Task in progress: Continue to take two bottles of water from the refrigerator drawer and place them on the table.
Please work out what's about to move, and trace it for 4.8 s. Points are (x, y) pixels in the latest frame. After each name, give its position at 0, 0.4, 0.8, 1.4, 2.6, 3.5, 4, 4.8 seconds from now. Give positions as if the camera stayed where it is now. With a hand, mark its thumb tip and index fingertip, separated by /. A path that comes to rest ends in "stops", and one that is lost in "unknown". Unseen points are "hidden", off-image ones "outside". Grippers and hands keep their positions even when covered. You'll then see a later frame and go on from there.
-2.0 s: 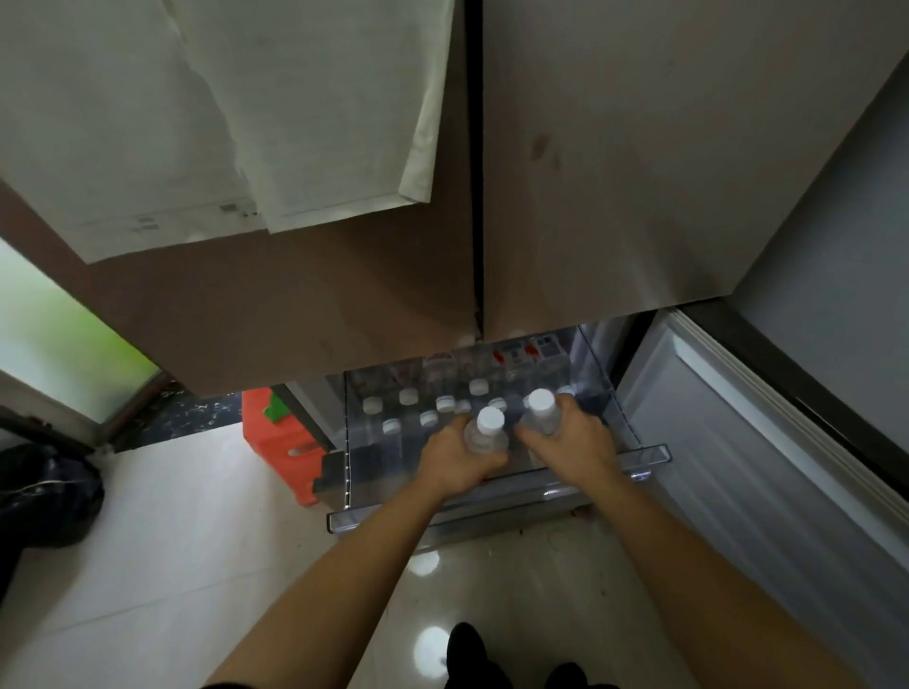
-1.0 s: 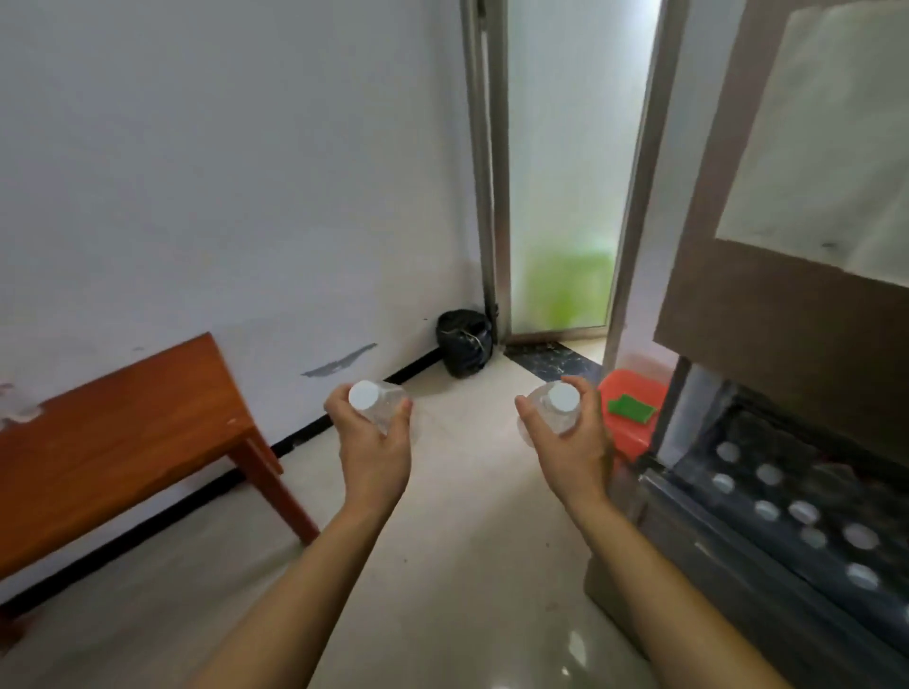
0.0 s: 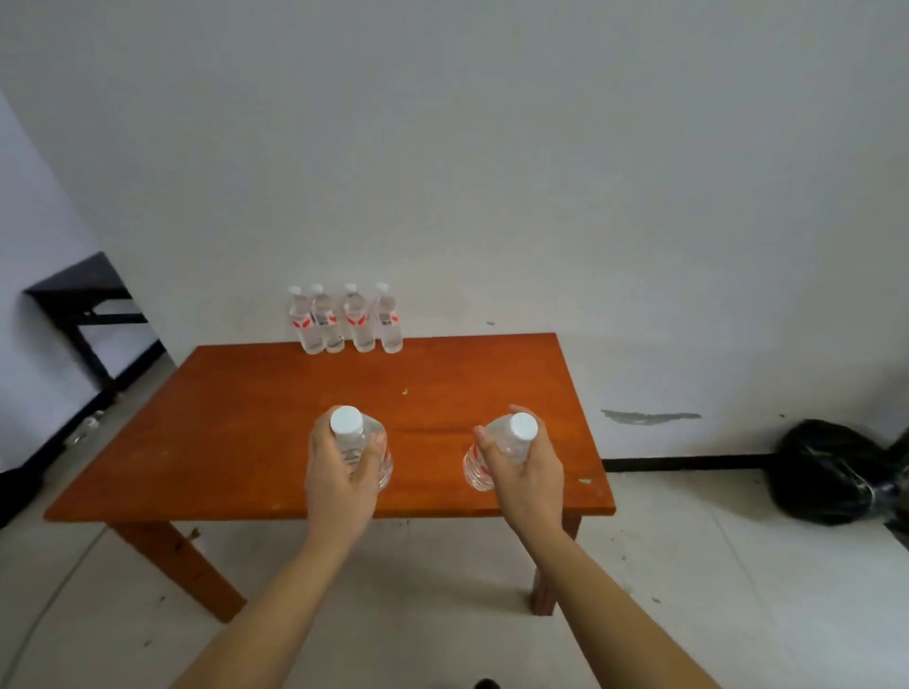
clear water bottle with white cap: (361, 446) (389, 317) (396, 309) (417, 304) (394, 274) hidden hidden hidden
clear water bottle with white cap: (500, 449) (474, 310) (461, 298) (451, 298) (415, 275) hidden hidden hidden
left hand: (379, 435)/(347, 409) (401, 308)/(385, 291) (407, 303)/(399, 292) (421, 300)/(418, 290) (403, 273)/(403, 259) outside unknown
right hand: (479, 432)/(512, 408) (460, 298)/(482, 297) (455, 290)/(478, 296) (451, 297)/(468, 301) (455, 282)/(481, 265) unknown

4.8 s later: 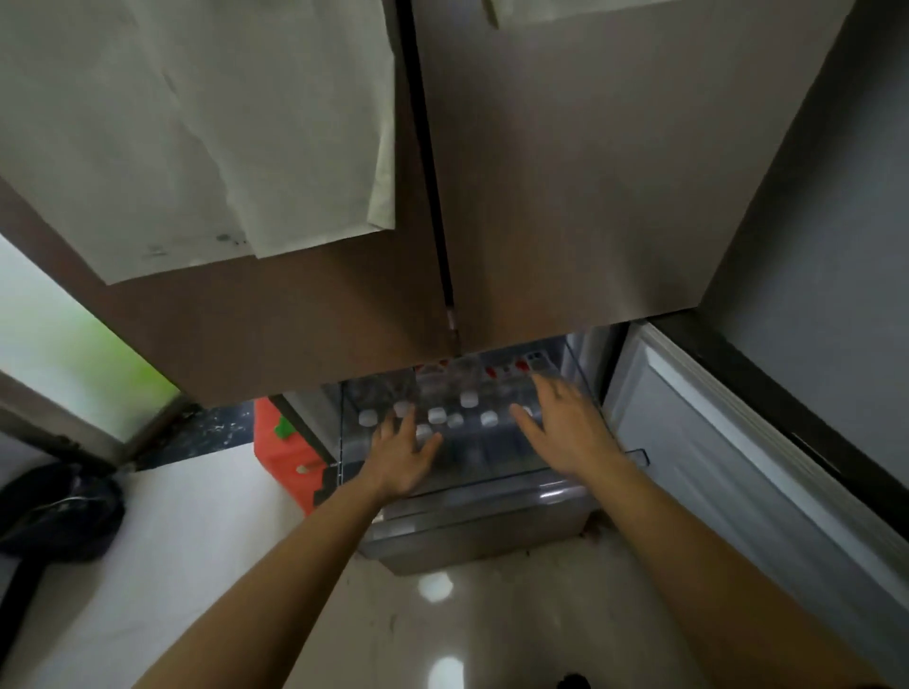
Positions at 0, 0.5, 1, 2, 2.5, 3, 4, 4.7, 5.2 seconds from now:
clear water bottle with white cap: hidden hidden hidden (451, 431) (453, 442) (426, 429) hidden hidden hidden
clear water bottle with white cap: hidden hidden hidden (549, 426) (555, 435) (528, 413) hidden hidden hidden
left hand: (441, 432)/(410, 403) (428, 415)/(431, 417) (429, 413)/(435, 413) (450, 390)/(430, 397) (475, 447)/(442, 421) (453, 438)/(413, 405) unknown
right hand: (516, 407)/(535, 373) (483, 393)/(484, 395) (489, 399)/(491, 401) (525, 390)/(539, 392) (520, 451)/(536, 414) (503, 438)/(509, 395) outside unknown

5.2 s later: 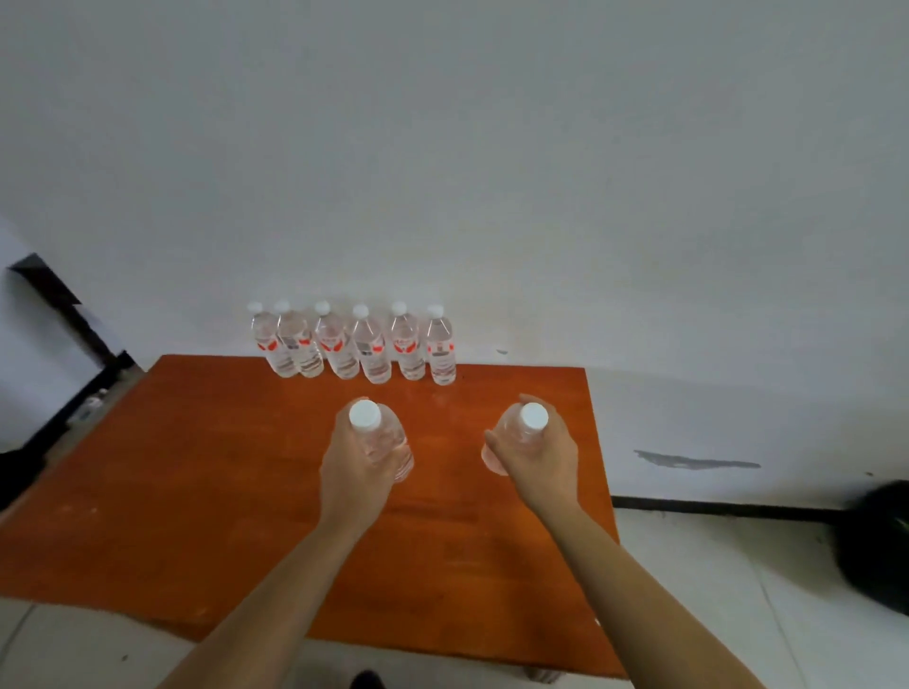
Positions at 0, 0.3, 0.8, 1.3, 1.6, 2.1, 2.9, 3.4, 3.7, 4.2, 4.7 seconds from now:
clear water bottle with white cap: (381, 439) (346, 380) (286, 354) (300, 345) (299, 347) (271, 336) hidden hidden hidden hidden hidden
clear water bottle with white cap: (516, 436) (429, 372) (319, 332) (304, 328) (296, 323) (292, 325) hidden hidden hidden hidden hidden
left hand: (408, 444)/(370, 403) (370, 384)/(345, 355) (301, 364)/(288, 337) (308, 358)/(309, 335) (302, 361)/(303, 328) (345, 329)/(348, 301) unknown
right hand: (485, 434)/(522, 398) (424, 383)/(459, 358) (322, 358)/(345, 344) (305, 351)/(329, 339) (305, 349)/(331, 328) (412, 369)/(445, 343) unknown

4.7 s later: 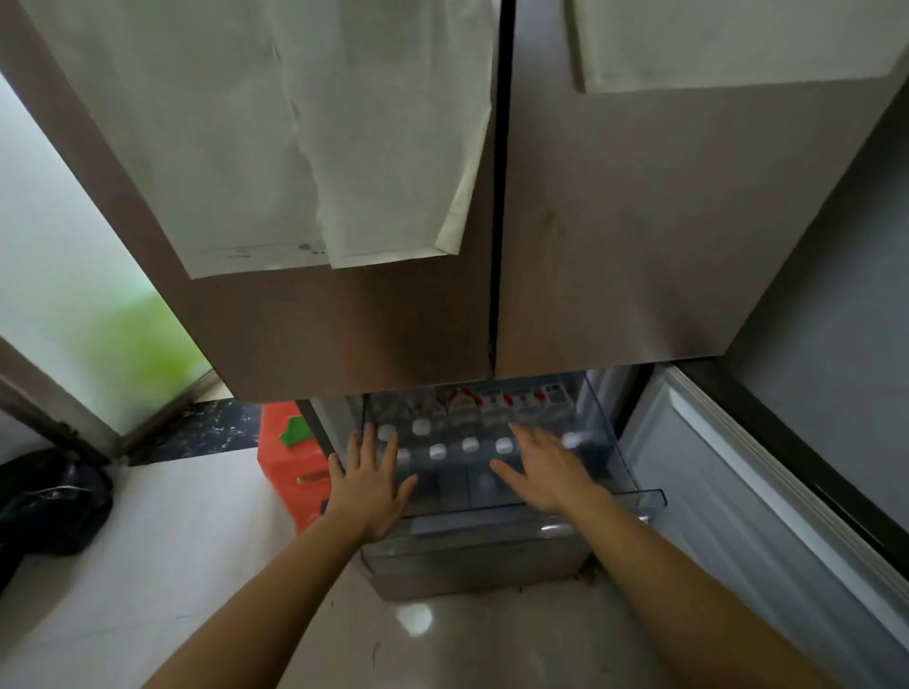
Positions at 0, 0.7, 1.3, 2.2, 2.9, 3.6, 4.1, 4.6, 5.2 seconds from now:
clear water bottle with white cap: hidden hidden hidden (425, 493) (465, 489) (322, 559) hidden hidden hidden
clear water bottle with white cap: hidden hidden (497, 426) (528, 452) (537, 461) (459, 486) outside hidden hidden
left hand: (415, 470)/(393, 426) (381, 485)/(378, 433) (387, 441)/(399, 427) (406, 480)/(447, 442) (451, 497)/(459, 456) (387, 561)/(311, 541) unknown
right hand: (494, 461)/(514, 421) (431, 416)/(424, 413) (520, 425)/(515, 431) (539, 421)/(559, 431) (520, 475)/(539, 431) (457, 532)/(466, 450) outside unknown

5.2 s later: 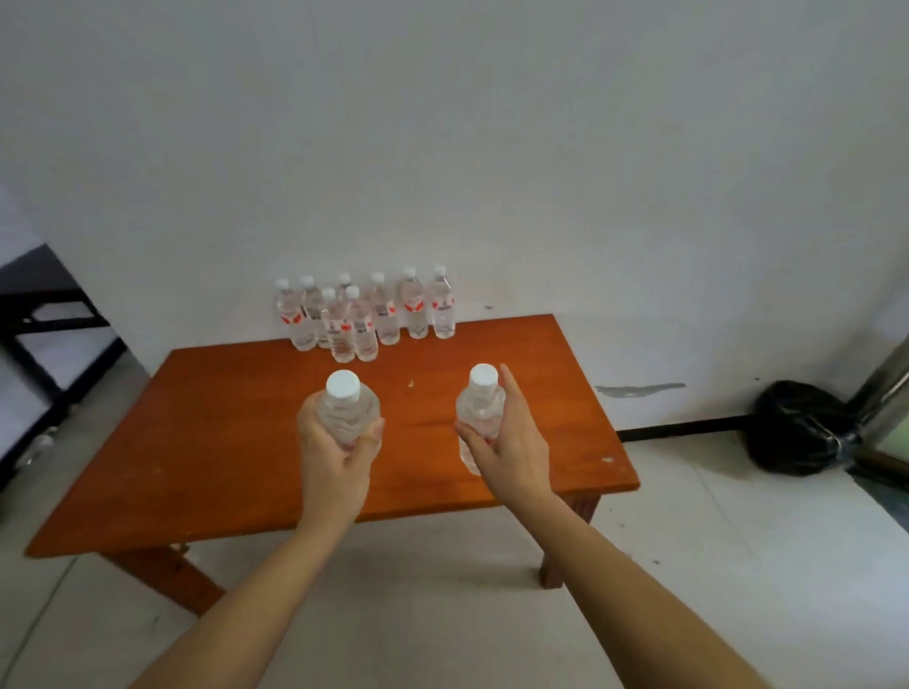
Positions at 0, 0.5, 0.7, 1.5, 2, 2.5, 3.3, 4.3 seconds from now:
clear water bottle with white cap: (348, 413) (275, 337) (265, 334) (278, 333) (281, 332) (281, 332) hidden hidden
clear water bottle with white cap: (480, 416) (368, 340) (343, 341) (310, 333) (313, 333) (313, 333) hidden hidden
left hand: (381, 424)/(333, 392) (290, 332)/(261, 312) (273, 329)/(251, 312) (277, 326)/(271, 311) (273, 311)/(255, 296) (369, 260)/(370, 231) outside unknown
right hand: (456, 421)/(504, 364) (346, 335)/(377, 298) (319, 337)/(344, 310) (297, 329)/(314, 307) (309, 321)/(316, 289) (430, 319)/(466, 288) unknown

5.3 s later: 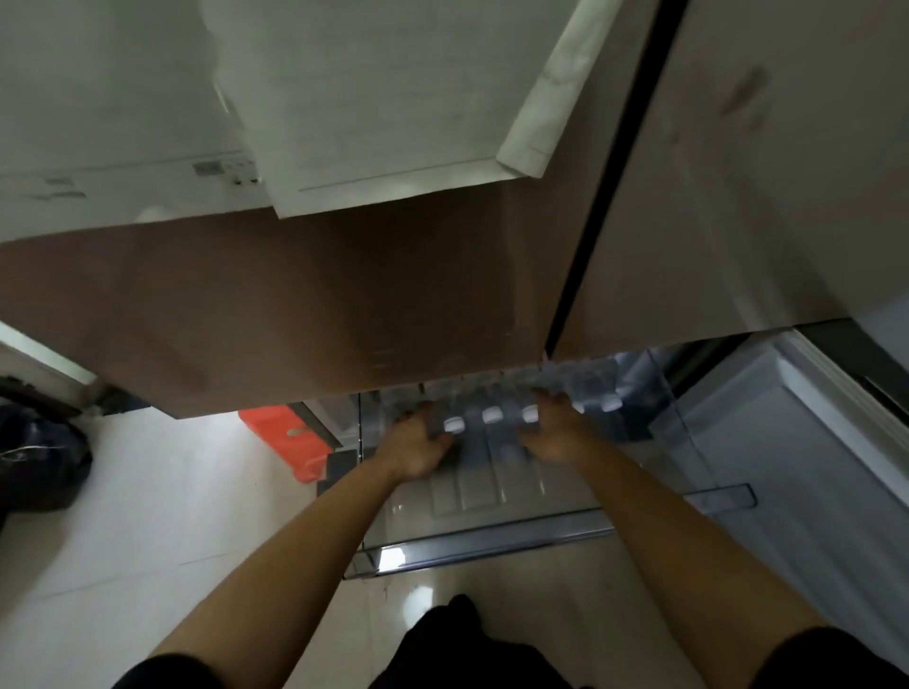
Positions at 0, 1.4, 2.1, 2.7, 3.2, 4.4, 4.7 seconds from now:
clear water bottle with white cap: hidden (480, 455) (471, 416) (464, 513) hidden hidden hidden
clear water bottle with white cap: hidden (580, 462) (561, 443) (598, 457) outside hidden hidden
left hand: (455, 433)/(446, 409) (483, 425)/(462, 402) (508, 427)/(461, 392) (504, 507)/(443, 461) unknown
right hand: (518, 427)/(526, 384) (572, 419)/(573, 401) (542, 473)/(563, 391) (581, 496)/(604, 415) outside unknown

